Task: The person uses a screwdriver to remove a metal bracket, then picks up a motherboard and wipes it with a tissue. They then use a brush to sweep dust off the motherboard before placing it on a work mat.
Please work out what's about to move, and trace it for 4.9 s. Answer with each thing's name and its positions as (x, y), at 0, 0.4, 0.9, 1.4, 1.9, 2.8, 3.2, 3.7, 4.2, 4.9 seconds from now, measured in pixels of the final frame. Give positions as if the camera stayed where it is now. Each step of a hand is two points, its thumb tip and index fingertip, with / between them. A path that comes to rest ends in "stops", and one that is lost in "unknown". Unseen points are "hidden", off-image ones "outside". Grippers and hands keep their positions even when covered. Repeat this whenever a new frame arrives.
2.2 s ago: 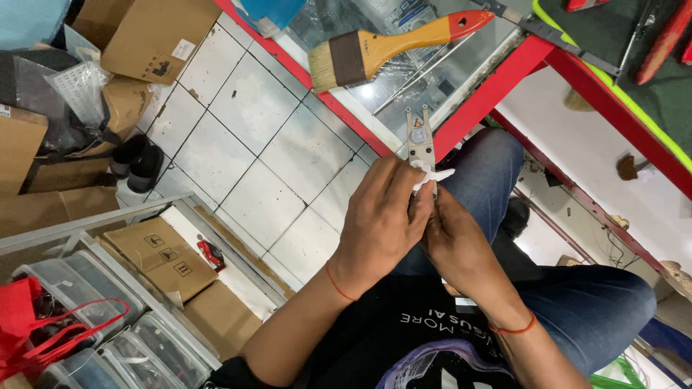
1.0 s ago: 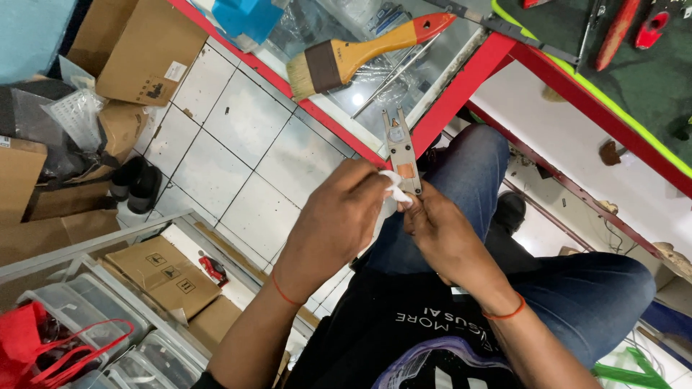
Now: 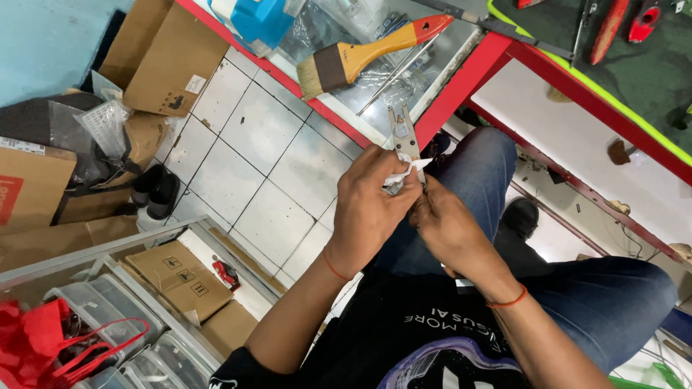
metal heatsink bracket with copper pad: (407, 147) (408, 156) (409, 156) (410, 156) (413, 158) (414, 157) (448, 101) (362, 46) (375, 57) (408, 149)
crumpled white tissue: (404, 172) (343, 97) (363, 44) stops
metal tweezers: (396, 76) (396, 76) (396, 76) (388, 65) (353, 170) (316, 172) (299, 85) (312, 74) (277, 116) (351, 156)
left hand: (410, 170)/(404, 170) (354, 104)/(347, 95) (411, 89)/(396, 89) (358, 93)/(365, 102) (350, 195)/(349, 191) (313, 193)/(324, 184) (307, 121)/(311, 101) (318, 105)/(320, 83) (292, 153)/(287, 127) (347, 185)/(352, 175)
right hand: (414, 192)/(404, 196) (412, 189)/(403, 204) (410, 187)/(412, 209) (412, 190)/(415, 208) (416, 193)/(415, 213) (415, 192)/(417, 212) (436, 147)/(419, 148) (375, 79)/(361, 72) (381, 96)/(376, 60) (420, 178)/(415, 195)

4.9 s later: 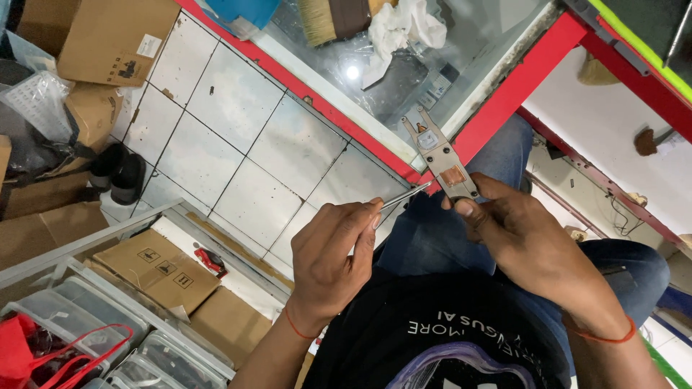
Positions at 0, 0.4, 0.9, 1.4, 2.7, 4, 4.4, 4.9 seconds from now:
metal tweezers: (394, 201) (400, 196) (403, 194) (400, 196) (395, 198) (409, 210) stops
left hand: (373, 216)/(379, 205) (378, 211)/(384, 202) (382, 209)/(387, 199) (377, 210)/(383, 200) (375, 208)/(379, 203) (389, 220)/(390, 213) (391, 218)/(390, 215) (385, 222)/(390, 213)
right hand: (461, 203)/(452, 221) (462, 205)/(440, 212) (461, 207)/(442, 211) (462, 205)/(442, 211) (459, 205)/(436, 197) (459, 204)/(435, 196) (459, 204)/(439, 207) (461, 205)/(450, 218)

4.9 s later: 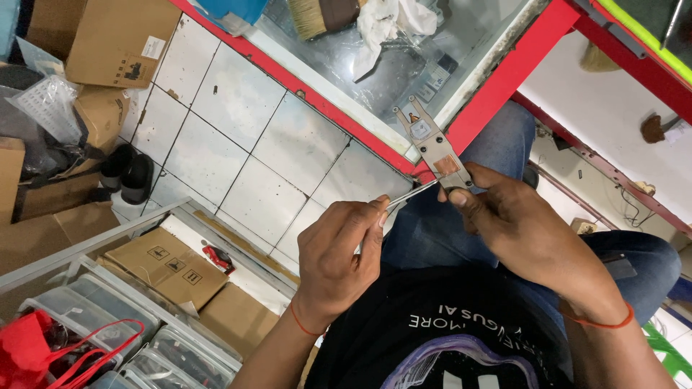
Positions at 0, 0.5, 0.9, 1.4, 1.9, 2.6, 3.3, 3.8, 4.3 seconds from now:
metal tweezers: (399, 201) (396, 201) (394, 199) (396, 200) (395, 201) (394, 203) (395, 198) (403, 184) (366, 158)
left hand: (379, 213)/(384, 205) (382, 216)/(383, 203) (381, 215)/(383, 200) (385, 215)/(384, 203) (381, 216)/(385, 202) (383, 215)/(385, 198) (387, 210)/(391, 198) (389, 200)/(391, 184) (377, 177)/(359, 155)
right hand: (456, 196)/(445, 209) (457, 195)/(441, 206) (457, 196)/(438, 200) (457, 195)/(433, 192) (458, 195)/(438, 201) (456, 195)/(436, 193) (456, 194)/(437, 201) (456, 194)/(434, 195) (455, 194)/(438, 200)

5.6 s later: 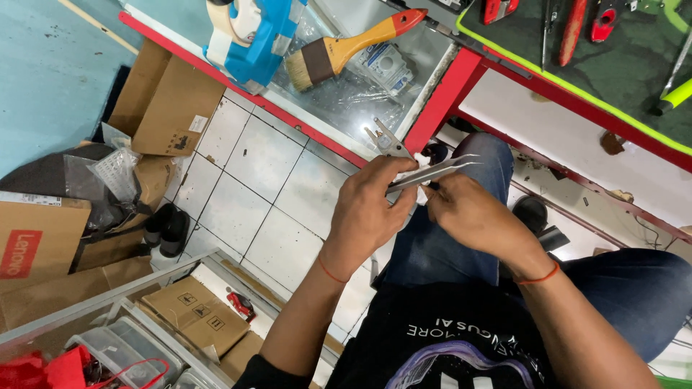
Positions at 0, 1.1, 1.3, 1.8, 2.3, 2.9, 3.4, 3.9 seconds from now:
metal heatsink bracket with copper pad: (398, 151) (401, 162) (398, 156) (400, 153) (398, 155) (398, 152) (459, 140) outside
crumpled white tissue: (422, 173) (384, 175) (394, 175) (384, 171) (384, 167) (392, 179) (344, 113) (339, 86)
metal tweezers: (426, 175) (405, 161) (414, 169) (408, 160) (406, 151) (417, 165) (355, 130) (411, 129)
left hand: (415, 181)/(416, 164) (397, 167)/(395, 160) (402, 180)/(399, 171) (397, 168)/(394, 162) (396, 159)/(392, 154) (404, 171)/(402, 167) (362, 125)/(351, 109) (403, 130)/(397, 118)
right hand: (424, 189)/(423, 193) (409, 183)/(413, 177) (412, 185)/(414, 181) (412, 182)/(408, 177) (417, 181)/(408, 176) (412, 177)/(410, 176) (466, 175)/(459, 169) outside

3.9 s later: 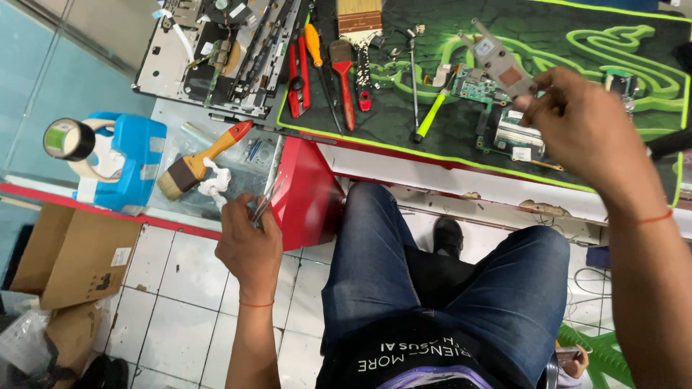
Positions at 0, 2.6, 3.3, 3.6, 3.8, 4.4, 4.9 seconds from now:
metal heatsink bracket with copper pad: (503, 67) (569, 53) hidden hidden hidden hidden hidden
metal tweezers: (265, 203) (248, 214) (280, 258) (288, 258) (290, 260) stops
green and black laptop motherboard: (521, 117) (543, 129) (330, 231) (329, 237) stops
left hand: (258, 206)/(250, 199) (258, 213)/(241, 207) (273, 282)/(268, 267) (287, 270)/(279, 262) (289, 273)/(281, 264) stops
right hand: (523, 102)/(531, 97) (597, 156)/(591, 147) (346, 226)/(351, 211) (346, 235)/(359, 240) (347, 236)/(358, 239) stops

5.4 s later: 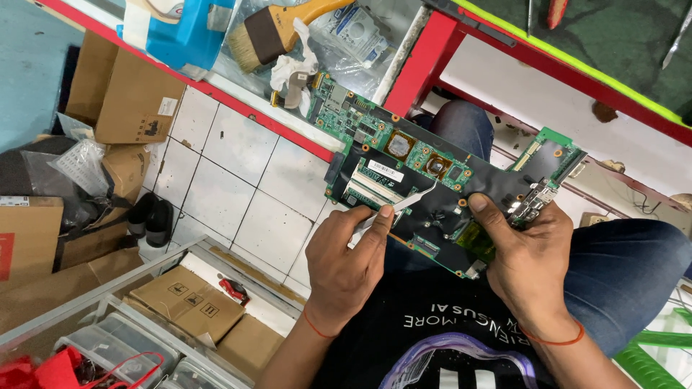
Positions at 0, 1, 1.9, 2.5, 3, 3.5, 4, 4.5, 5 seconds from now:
metal tweezers: (397, 206) (389, 201) (389, 191) (402, 186) (400, 190) (390, 194) (389, 192) (391, 195) (292, 161)
left hand: (388, 215)/(387, 204) (379, 210)/(378, 200) (378, 203)/(381, 188) (386, 197)/(393, 185) (389, 201)/(390, 193) (378, 207)/(380, 197) (380, 203)/(381, 195) (381, 205)/(382, 198) (294, 186)/(288, 178)

